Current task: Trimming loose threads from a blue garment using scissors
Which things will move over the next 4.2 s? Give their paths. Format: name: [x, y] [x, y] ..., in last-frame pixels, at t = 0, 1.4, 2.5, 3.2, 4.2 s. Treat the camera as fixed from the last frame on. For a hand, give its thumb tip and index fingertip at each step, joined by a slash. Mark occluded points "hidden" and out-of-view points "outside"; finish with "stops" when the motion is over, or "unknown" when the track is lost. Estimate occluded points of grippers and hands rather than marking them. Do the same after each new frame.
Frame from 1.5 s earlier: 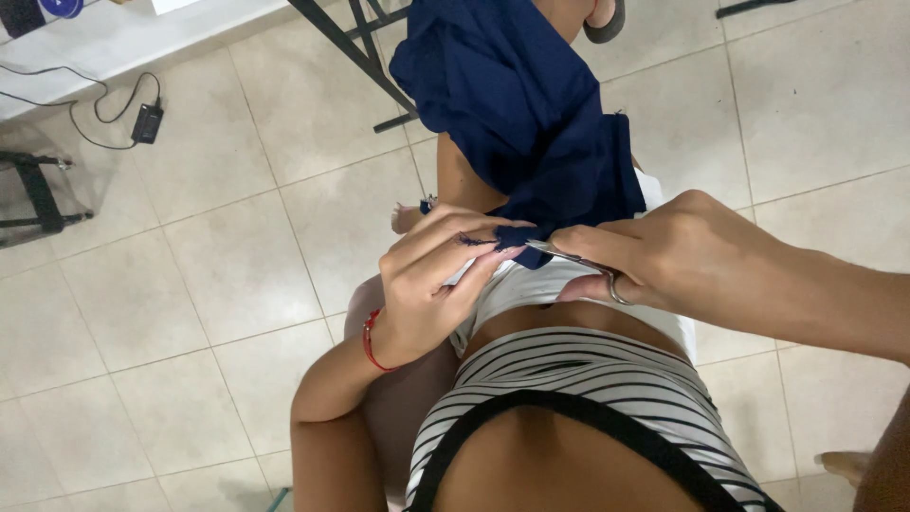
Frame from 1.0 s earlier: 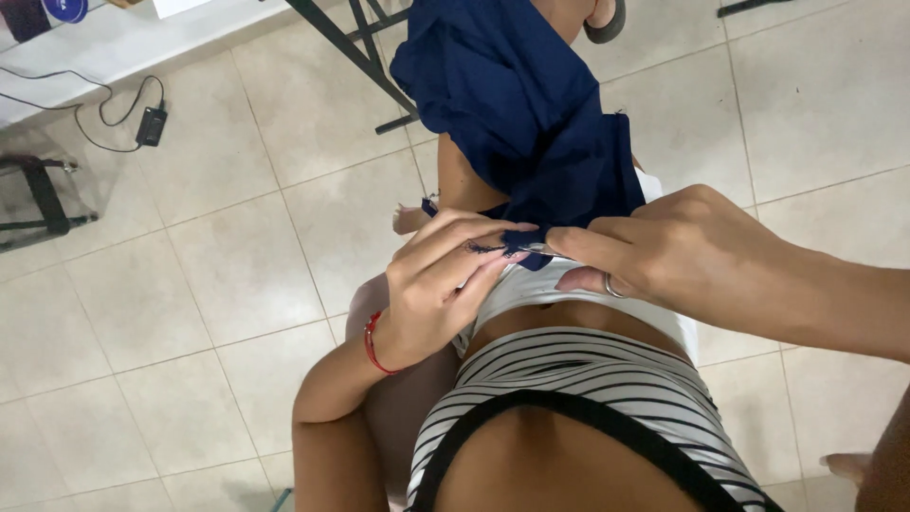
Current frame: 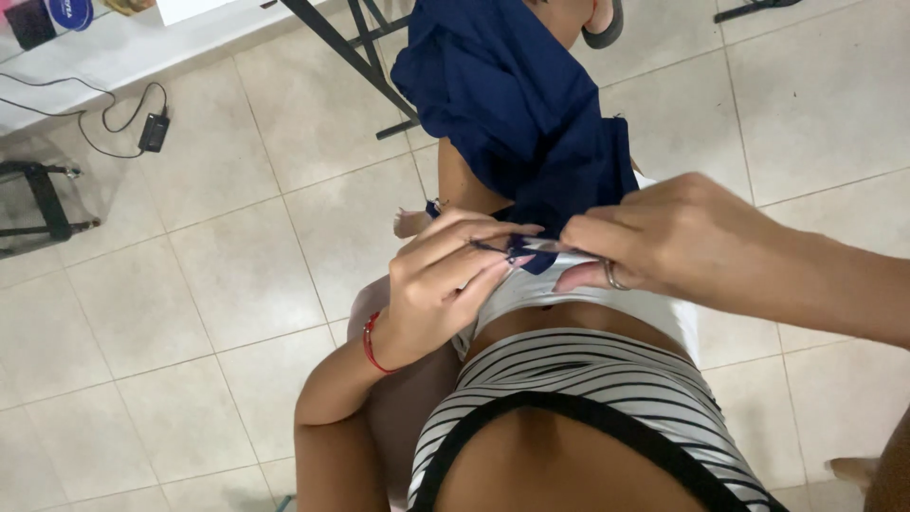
small metal scissors: [566, 250] [532, 167] [569, 261] [559, 253] [602, 215]
left hand: [516, 254]/[516, 258] [525, 266]/[492, 265] [516, 247]/[495, 255] [514, 254]/[500, 263] [520, 265]/[519, 254]
right hand: [562, 287]/[583, 252] [493, 207]/[491, 180] [573, 299]/[593, 262] [559, 265]/[608, 255] [576, 274]/[543, 209]

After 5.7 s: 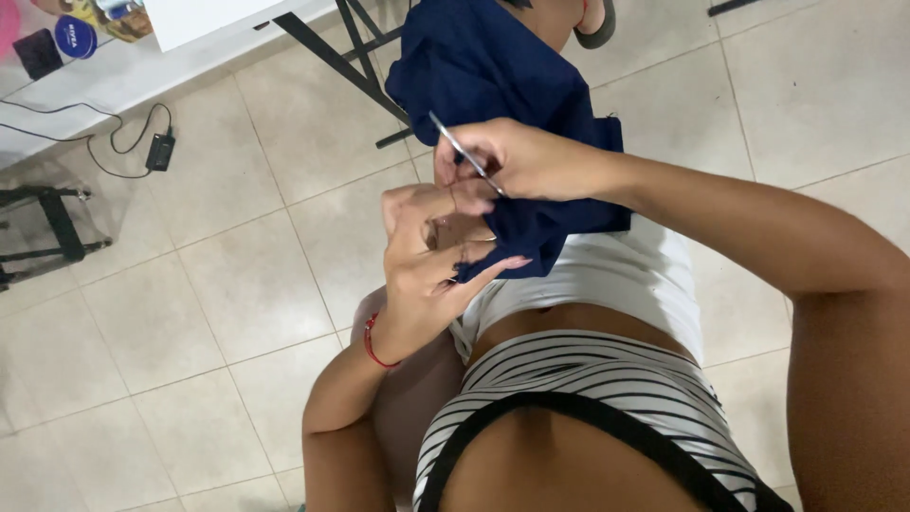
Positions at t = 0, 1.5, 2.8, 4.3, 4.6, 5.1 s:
navy blue garment: [509, 111] [505, 138] [524, 192] [527, 207] [521, 204] [520, 204]
small metal scissors: [472, 161] [678, 51] hidden [543, 267] stops
left hand: [525, 262]/[498, 248] [520, 245]/[491, 251] [616, 332]/[600, 314] [490, 256]/[460, 267] [487, 256]/[462, 261] [487, 256]/[457, 269]
right hand: [486, 195]/[449, 187] [608, 58]/[603, 24] [561, 134]/[483, 166] [541, 304]/[581, 280] [541, 300]/[580, 276] [546, 296]/[590, 276]

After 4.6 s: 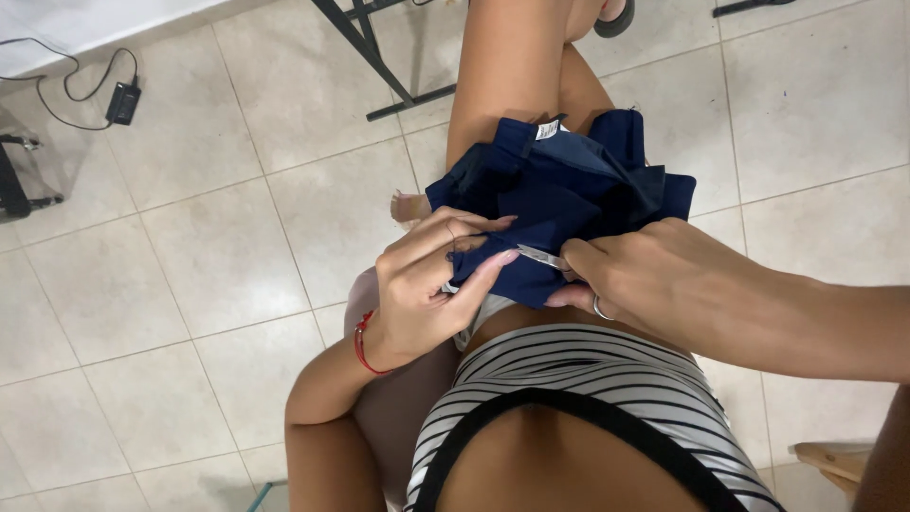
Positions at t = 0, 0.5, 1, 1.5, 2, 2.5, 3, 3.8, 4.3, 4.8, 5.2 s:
left hand: [517, 252]/[488, 255] [517, 253]/[483, 264] [518, 255]/[483, 264] [520, 255]/[484, 268] [522, 256]/[494, 260] [524, 252]/[493, 258] [524, 253]/[487, 265] [523, 257]/[478, 277] [523, 253]/[490, 262] stops
right hand: [555, 298]/[597, 277] [561, 294]/[608, 277] [563, 294]/[609, 262] [566, 289]/[606, 263] [569, 281]/[616, 266] [568, 306]/[611, 281] [569, 303]/[613, 283] [563, 283]/[607, 269] [561, 308]/[606, 277] [559, 316]/[618, 290] [561, 321]/[609, 294]

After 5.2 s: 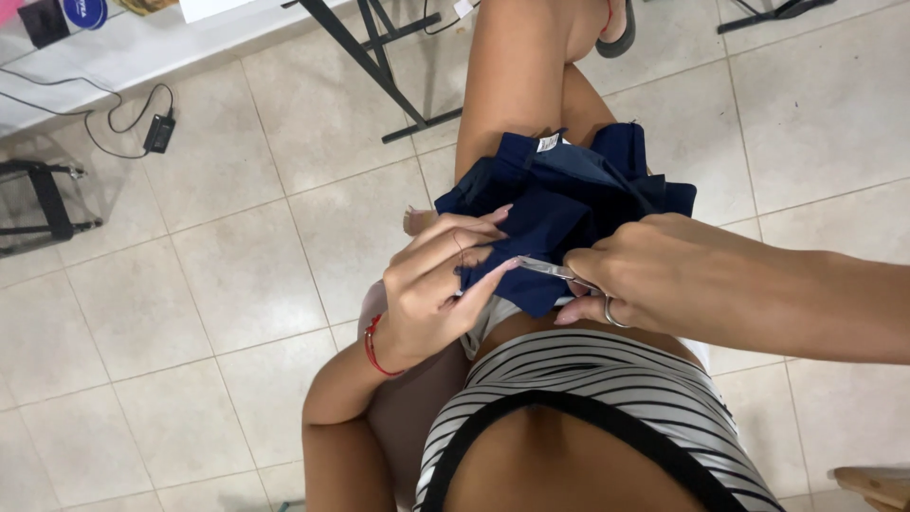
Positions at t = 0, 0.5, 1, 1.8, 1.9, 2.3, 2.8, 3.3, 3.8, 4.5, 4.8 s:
navy blue garment: [560, 209] [561, 209] [561, 209] [560, 203] [557, 197] [496, 207] [552, 182] [550, 148] [541, 137] [523, 149] [508, 147]
small metal scissors: [564, 273] [563, 273] [564, 268] [574, 262] [576, 258] [635, 185] [617, 218] [589, 271] [594, 217] [515, 200] [549, 188]
left hand: [520, 258]/[495, 265] [522, 260]/[491, 269] [523, 258]/[495, 265] [503, 236]/[490, 244] [493, 231]/[486, 238] [330, 245]/[344, 220] [476, 286]/[507, 252] [501, 289]/[541, 229] [523, 257]/[499, 256] [467, 250]/[478, 239] [491, 267]/[471, 266]
right hand: [564, 326]/[610, 298] [561, 324]/[610, 295] [563, 322]/[603, 297] [565, 315]/[579, 284] [562, 314]/[575, 274] [597, 187]/[621, 168] unknown

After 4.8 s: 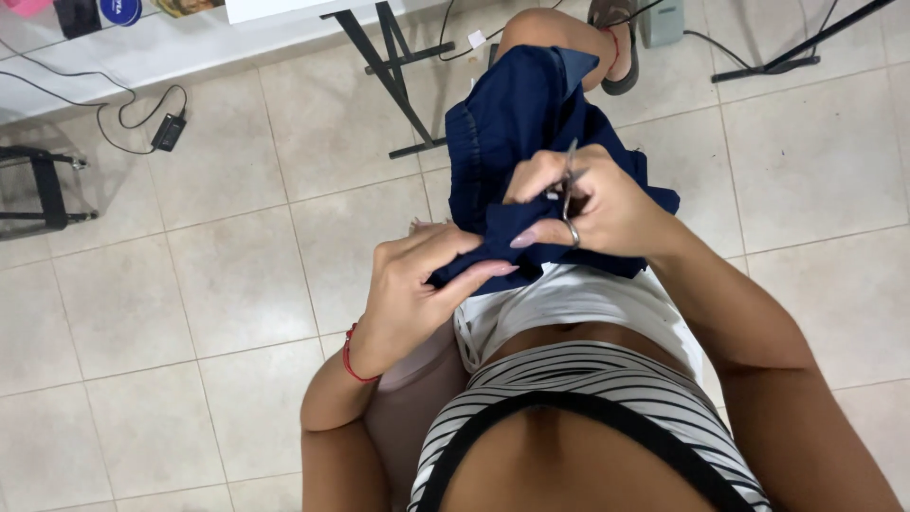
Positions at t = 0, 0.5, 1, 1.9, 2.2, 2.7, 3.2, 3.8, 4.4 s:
navy blue garment: [533, 154] [539, 154] [532, 149] [547, 175] stops
small metal scissors: [567, 196] [512, 195] [541, 202] [558, 287] [559, 282] [559, 280] [556, 281] [556, 277] [570, 281]
left hand: [509, 265]/[490, 263] [509, 267]/[478, 288] [502, 276]/[502, 275] [496, 266]/[501, 265] [499, 263]/[501, 267] [498, 263]/[502, 263] [498, 261]/[497, 268] [500, 269]/[485, 278] [504, 273]/[490, 283]
right hand: [504, 253]/[505, 216] [472, 232]/[461, 203] [510, 238]/[479, 162] [569, 329]/[571, 296] [572, 325]/[571, 290] [571, 320]/[570, 289] [565, 315]/[568, 284] [559, 294]/[589, 283] [565, 330]/[620, 293]

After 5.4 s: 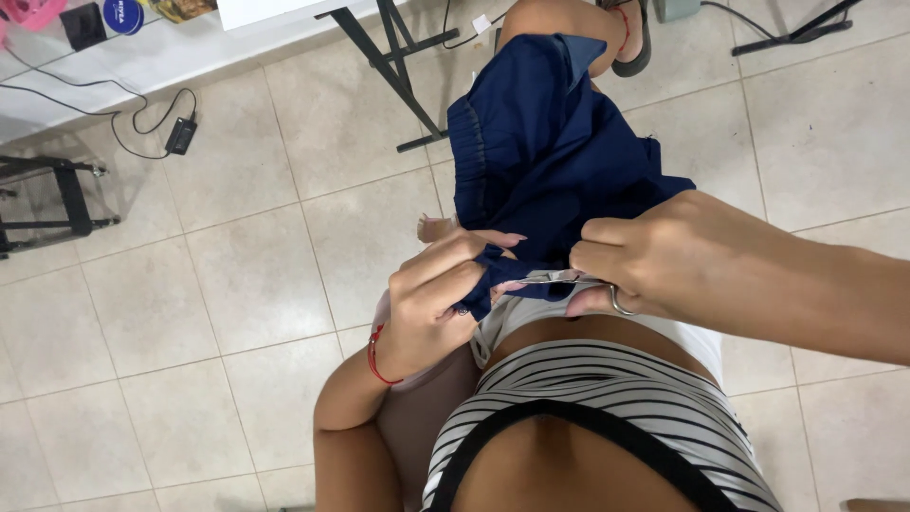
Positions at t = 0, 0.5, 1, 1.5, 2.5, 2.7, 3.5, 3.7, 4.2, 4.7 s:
navy blue garment: [555, 171] [556, 170] [556, 171] [553, 171] [551, 149] [555, 149] [544, 172] [552, 151] [549, 170] [557, 152]
small metal scissors: [567, 276] [567, 272] [560, 276] [558, 277] [569, 212] [551, 213] [560, 166] [540, 189] [557, 166] [518, 194]
left hand: [515, 274]/[490, 288] [525, 277]/[493, 288] [497, 267]/[483, 299] [481, 266]/[488, 295] [526, 283]/[510, 285] [518, 277]/[513, 270] [515, 258]/[497, 271] [506, 252]/[472, 277] [507, 255]/[482, 284] [530, 271]/[530, 246]
right hand: [570, 316]/[619, 274] [566, 297]/[625, 277] [557, 309]/[613, 278] [554, 313]/[612, 278] [541, 270]/[488, 193] [529, 277]/[526, 254] [516, 237]/[468, 132] [523, 248]/[480, 208] [509, 237]/[519, 210] [504, 242]/[504, 215]

